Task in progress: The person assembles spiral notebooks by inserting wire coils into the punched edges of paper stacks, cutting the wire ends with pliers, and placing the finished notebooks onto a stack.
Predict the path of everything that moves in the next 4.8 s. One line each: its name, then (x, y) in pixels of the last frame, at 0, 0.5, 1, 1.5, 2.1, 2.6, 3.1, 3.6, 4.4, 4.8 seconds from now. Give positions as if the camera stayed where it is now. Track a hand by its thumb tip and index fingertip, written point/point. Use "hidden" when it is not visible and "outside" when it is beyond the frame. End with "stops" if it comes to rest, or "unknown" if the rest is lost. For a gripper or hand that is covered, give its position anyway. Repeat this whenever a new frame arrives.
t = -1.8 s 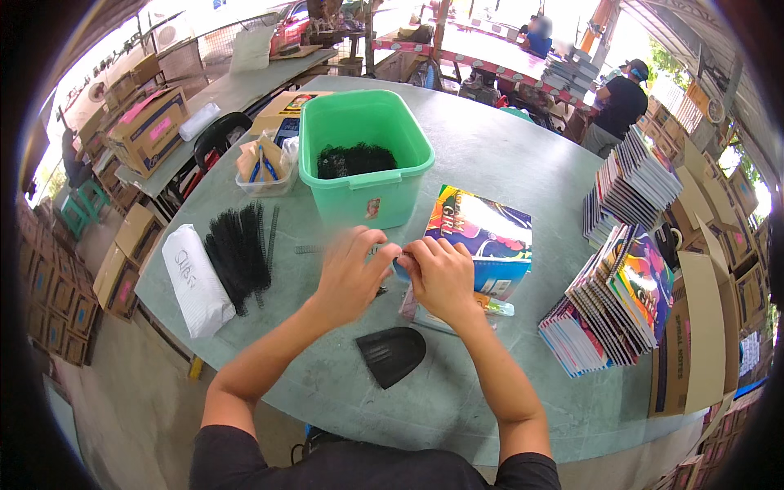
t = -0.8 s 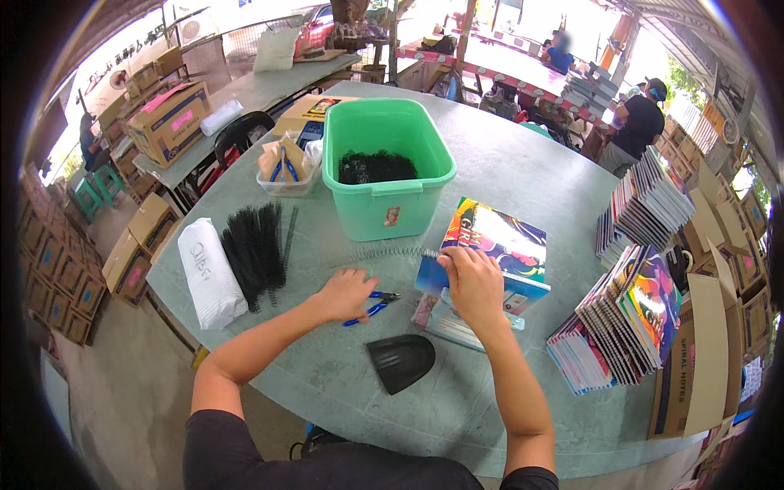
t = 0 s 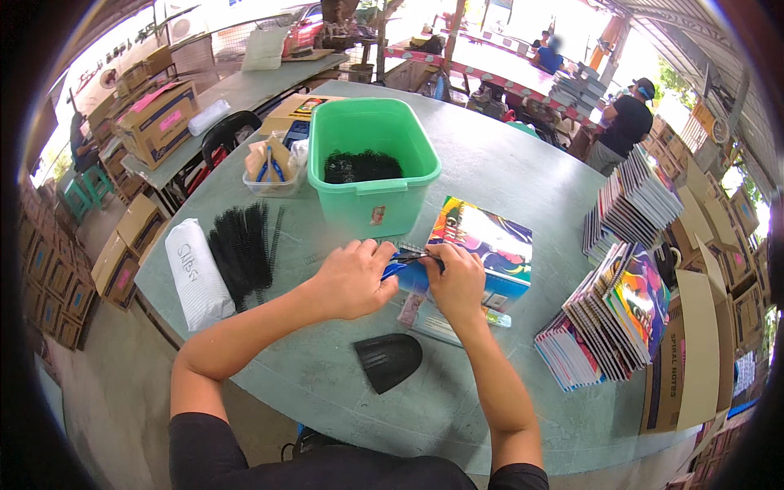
blue-handled cutting pliers: (394, 263) (407, 260) (334, 298) stops
black rubber pad: (388, 360) (388, 360) (388, 360) (405, 272) (414, 254) (438, 263) (445, 303) (449, 326) (485, 285) (448, 369)
colorful notebook with blue back cover: (472, 283) (466, 287) (463, 283) (459, 283) (457, 288) (479, 294) (482, 293) (471, 288) (487, 299) (445, 284)
black wire coil: (396, 246) (386, 237) (380, 242) hidden hidden hidden (381, 252) (407, 258) (401, 247) (429, 268)
left hand: (391, 282)/(386, 255) (391, 279)/(388, 253) (386, 334)/(376, 306) (397, 263)/(401, 240) (420, 266)/(427, 249) (434, 252)/(437, 230) (439, 284)/(450, 268) (452, 296)/(462, 281) (471, 268)/(479, 258) (463, 353)/(465, 341)
right hand: (424, 258)/(433, 252) (423, 262)/(433, 252) (428, 258)/(431, 247) (466, 277)/(469, 270) (469, 286)/(462, 272) (510, 299)/(510, 292) (503, 296)/(507, 290) (498, 299)/(502, 295) (527, 296)/(510, 272) (502, 300)/(492, 287)

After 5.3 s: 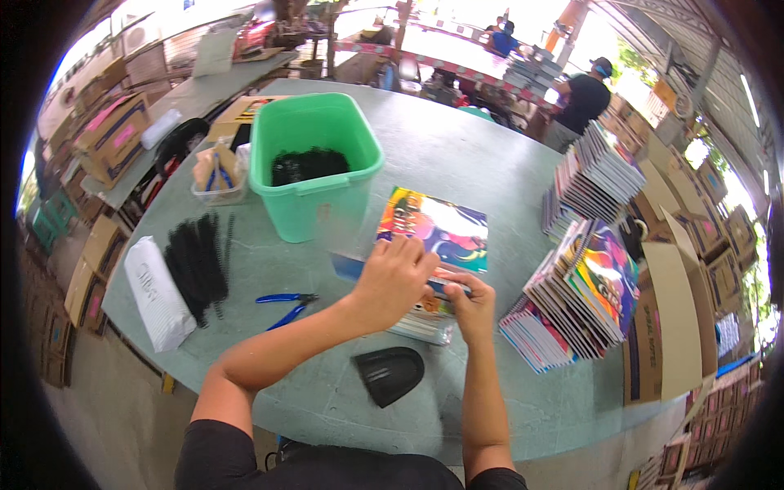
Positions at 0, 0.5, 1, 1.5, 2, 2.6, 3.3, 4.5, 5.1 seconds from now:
blue-handled cutting pliers: (290, 305) (290, 305) (290, 305) (293, 303) (335, 262) (335, 262) (339, 278) (318, 313) (298, 304)
colorful notebook with blue back cover: (398, 281) (403, 280) (395, 273) (408, 269) (417, 274) (417, 276) (414, 267) (607, 278) (607, 276)
black wire coil: (382, 266) (387, 267) (399, 258) (401, 248) (416, 259) (422, 263) (413, 247) (413, 247) hidden
left hand: (429, 286)/(431, 261) (435, 288)/(433, 263) (465, 298)/(474, 281) (287, 316)/(290, 295) (350, 269)/(342, 272) (351, 269)/(340, 262) (350, 285)/(345, 275) (321, 323)/(314, 299) (356, 289)/(350, 266)
right hand: (440, 291)/(444, 266) (449, 290)/(451, 276) (453, 298)/(453, 287) (394, 258)/(397, 237) (366, 249)/(345, 238) (364, 251)/(356, 238) (380, 210)/(386, 162) (630, 302)/(629, 291) (515, 291)/(518, 269)

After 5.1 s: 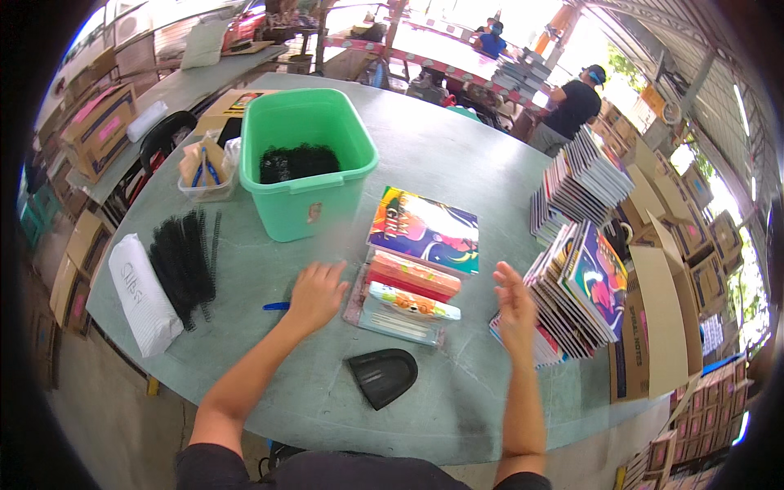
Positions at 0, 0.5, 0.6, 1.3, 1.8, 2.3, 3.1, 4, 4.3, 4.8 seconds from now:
stack of unbound colorful notebooks: (425, 230) (428, 234) (430, 233) (424, 213) (430, 222) stops
colorful notebook with blue back cover: hidden hidden hidden (426, 206) (435, 218) (434, 218) (439, 244) (418, 295) (422, 276) (432, 280)
black wire coil: hidden hidden hidden hidden hidden hidden hidden hidden (219, 233) (238, 225)
unbound notebooks with blue back cover: hidden hidden hidden hidden hidden hidden (439, 192) (426, 276) (429, 258) (448, 268)
left hand: (350, 290)/(344, 266) (378, 266)/(371, 252) (378, 263)/(372, 249) (375, 255)/(371, 225) (369, 263)/(374, 241) (383, 246)/(372, 243) (388, 251)/(384, 217) (229, 279)/(218, 276) (225, 271)/(213, 262) (221, 250)/(215, 242)
right hand: (510, 293)/(513, 272) (456, 288)/(465, 288) (454, 284)/(464, 282) (414, 241)/(410, 225) (395, 248)/(381, 228) (399, 245)/(382, 230) (502, 294)/(510, 267) (492, 279)/(482, 282) (493, 269)/(485, 269) (400, 271)/(396, 249)

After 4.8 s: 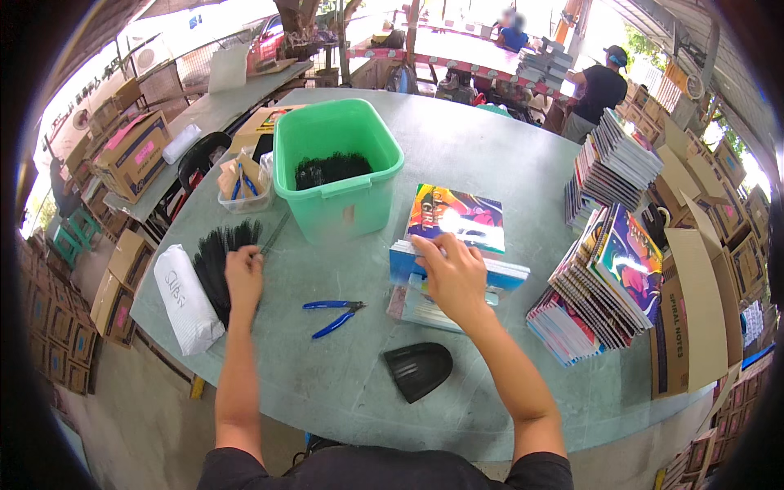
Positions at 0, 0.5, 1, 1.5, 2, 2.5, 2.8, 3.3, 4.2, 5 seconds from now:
black rubber pad: (418, 369) (418, 369) (418, 369) (418, 369) (418, 369) (418, 369) (418, 369) (418, 369) (370, 259) (372, 248)
black wire coil: (274, 234) (322, 266) (345, 302) (344, 265) (350, 264) (348, 267) (346, 263) (353, 265) hidden (405, 260)
unbound notebooks with blue back cover: (472, 260) (459, 254) (463, 278) (464, 253) stops
left hand: (259, 257)/(253, 251) (338, 271)/(341, 239) (381, 293)/(381, 257) (375, 265)/(375, 253) (395, 266)/(396, 254) (392, 268)/(390, 257) (394, 262)/(386, 252) (385, 268)/(381, 257) (389, 286)/(393, 259) (370, 251)/(375, 227)
right hand: (425, 265)/(420, 244) (417, 263)/(435, 229) (429, 296)/(414, 277) (396, 261)/(419, 261) (412, 264)/(410, 252) (412, 263)/(406, 251) (414, 267)/(400, 255) (403, 268)/(399, 252) (440, 267)/(443, 263) (470, 282)/(472, 268)

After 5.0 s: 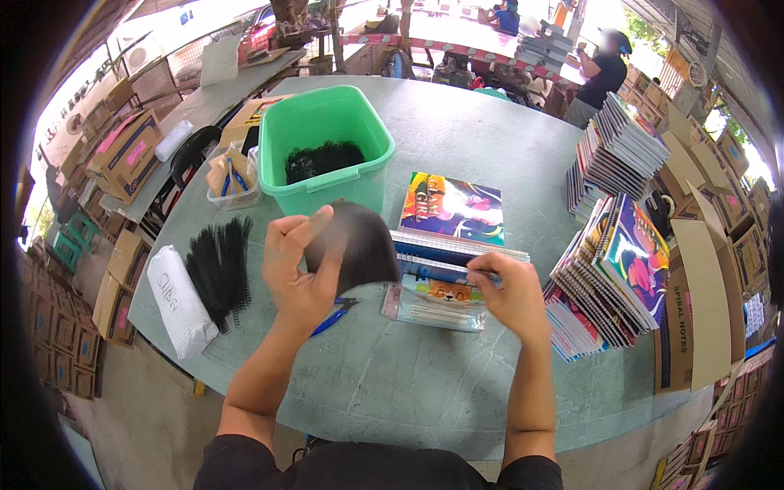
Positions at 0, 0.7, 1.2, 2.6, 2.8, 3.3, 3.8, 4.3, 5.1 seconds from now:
black rubber pad: (356, 246) (415, 306) (429, 325) (437, 382) stops
colorful notebook with blue back cover: (446, 272) (445, 271) (439, 262) (437, 281) (445, 273) (447, 273) (436, 273) (430, 272) (442, 269)
black wire coil: (394, 257) (420, 254) (420, 246) (414, 273) (423, 267) (427, 266) (426, 262) (427, 259) (435, 260)
left hand: (357, 248)/(360, 222) (408, 276)/(421, 253) (426, 297)/(445, 282) (462, 335)/(468, 313) (449, 279)/(446, 264) (469, 283)/(462, 265) (475, 282)/(466, 268) (497, 289)/(502, 273) (332, 322)/(336, 301)
right hand: (467, 278)/(470, 262) (479, 272)/(480, 266) (484, 273)/(485, 263) (476, 282)/(471, 273) (479, 282)/(475, 273) (484, 280)/(486, 267) (486, 279)/(486, 273) (485, 284)/(484, 274) (381, 256)/(384, 242)

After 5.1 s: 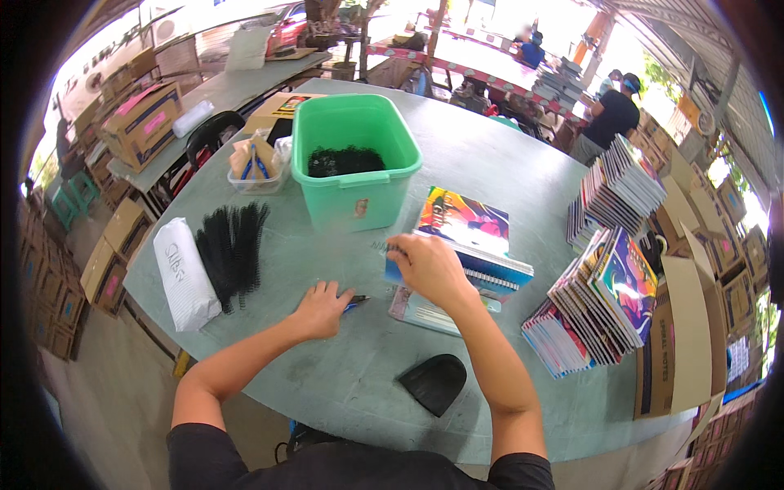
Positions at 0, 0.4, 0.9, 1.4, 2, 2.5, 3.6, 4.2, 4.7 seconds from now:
blue-handled cutting pliers: (347, 304) (359, 266) (359, 262) (355, 275) (332, 284) (341, 282) (319, 282) stops
colorful notebook with blue back cover: (451, 276) (447, 272) (451, 273) (451, 276) (440, 289) (673, 269) (626, 278) stops
black wire coil: (446, 266) (450, 258) (456, 263) (458, 268) (438, 297) hidden hidden hidden hidden
unbound notebooks with blue back cover: (474, 262) (474, 262) (474, 262) (474, 262) (474, 262) (474, 262) (474, 262) (451, 272) (446, 274)
left hand: (335, 317)/(342, 298) (375, 277)/(382, 271) (377, 273)/(374, 266) (378, 265)/(377, 274) (338, 297)/(329, 272) (339, 291)/(331, 265) (376, 284)/(364, 253) (247, 263)/(237, 265) (226, 244)/(222, 244)
right hand: (398, 256)/(401, 245) (401, 244)/(388, 228) (400, 249)/(379, 242) (398, 249)/(401, 237) (439, 303)/(437, 277) (666, 212)/(666, 214) (518, 262)/(526, 248) (519, 267)/(507, 266) (509, 265)/(511, 254)

